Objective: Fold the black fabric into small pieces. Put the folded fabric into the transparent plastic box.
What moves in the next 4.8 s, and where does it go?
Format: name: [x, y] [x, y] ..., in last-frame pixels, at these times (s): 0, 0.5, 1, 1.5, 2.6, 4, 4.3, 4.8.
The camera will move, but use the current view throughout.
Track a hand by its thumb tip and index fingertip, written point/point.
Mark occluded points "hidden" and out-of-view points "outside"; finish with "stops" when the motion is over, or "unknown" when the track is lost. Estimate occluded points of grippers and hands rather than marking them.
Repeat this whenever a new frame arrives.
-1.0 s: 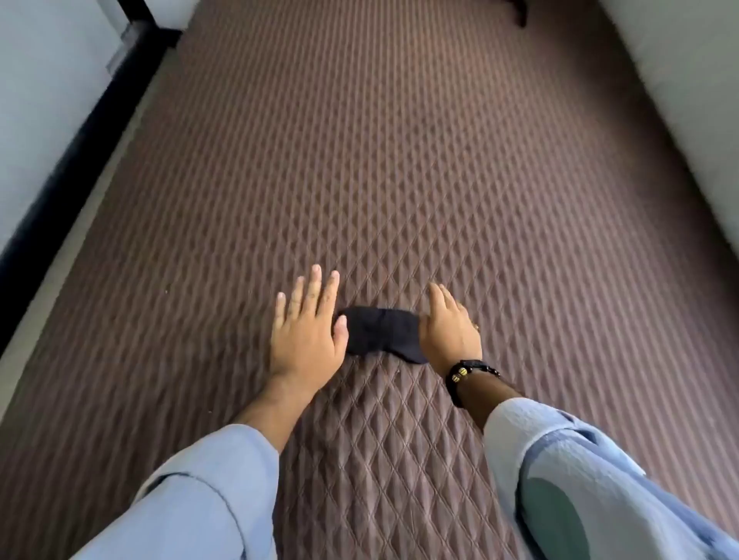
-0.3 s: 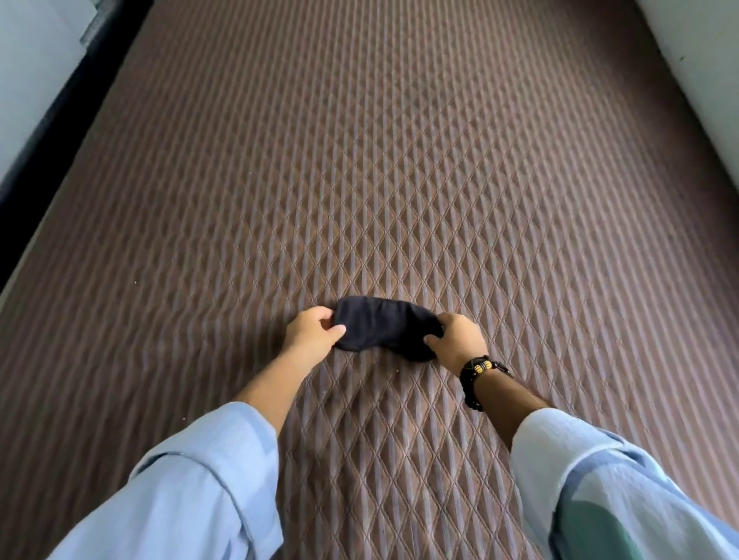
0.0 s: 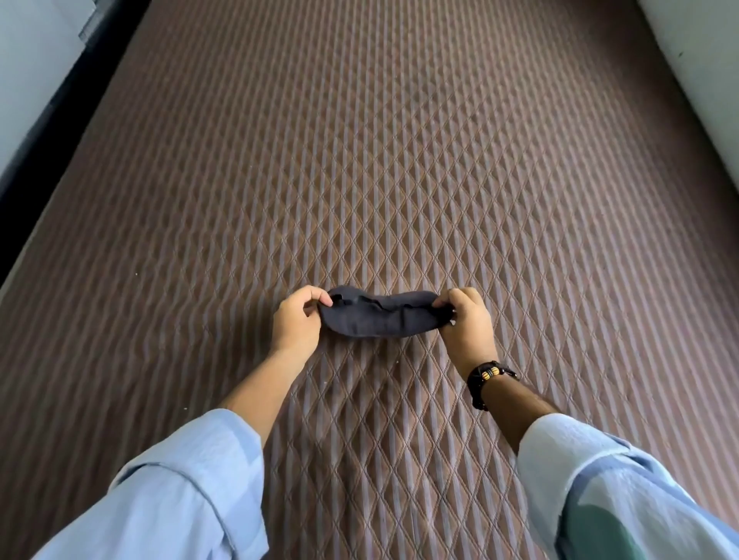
black fabric eye mask: [385, 315] [371, 346] [387, 339] [414, 332] [412, 348] hidden hidden hidden
left hand: [306, 320]/[329, 309] [303, 333]/[312, 323] [351, 331]/[348, 330] [420, 344]/[415, 331] [398, 365]/[369, 357] unknown
right hand: [449, 325]/[437, 309] [434, 364]/[418, 332] [398, 390]/[388, 340] [436, 388]/[422, 373] [426, 357]/[423, 365] unknown

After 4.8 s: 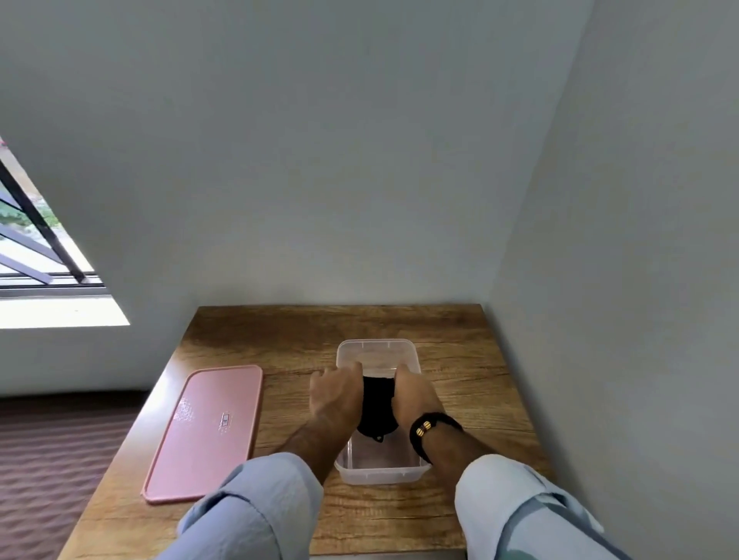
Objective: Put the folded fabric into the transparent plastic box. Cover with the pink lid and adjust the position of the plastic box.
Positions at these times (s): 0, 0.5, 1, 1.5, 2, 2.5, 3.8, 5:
black fabric eye mask: [378, 406] [367, 418] [387, 403] [387, 403] hidden hidden hidden hidden
pink plastic lid: [207, 430] [207, 430] [209, 430] [285, 375] [381, 404] [379, 401] stops
transparent plastic box: [380, 413] [380, 413] [380, 413] [380, 413] [380, 413] [383, 438] stops
left hand: [358, 387]/[356, 363] [267, 396]/[267, 375] [152, 459]/[151, 456] [235, 400]/[238, 402] [335, 412]/[336, 410] [341, 387]/[336, 361] [340, 342]/[348, 334] [330, 412]/[326, 425]
right hand: [402, 383]/[400, 376] [370, 381]/[363, 376] [236, 450]/[237, 448] [327, 367]/[329, 371] [434, 410]/[432, 408] [423, 366]/[423, 369] [416, 343]/[410, 359] [420, 419]/[428, 420]

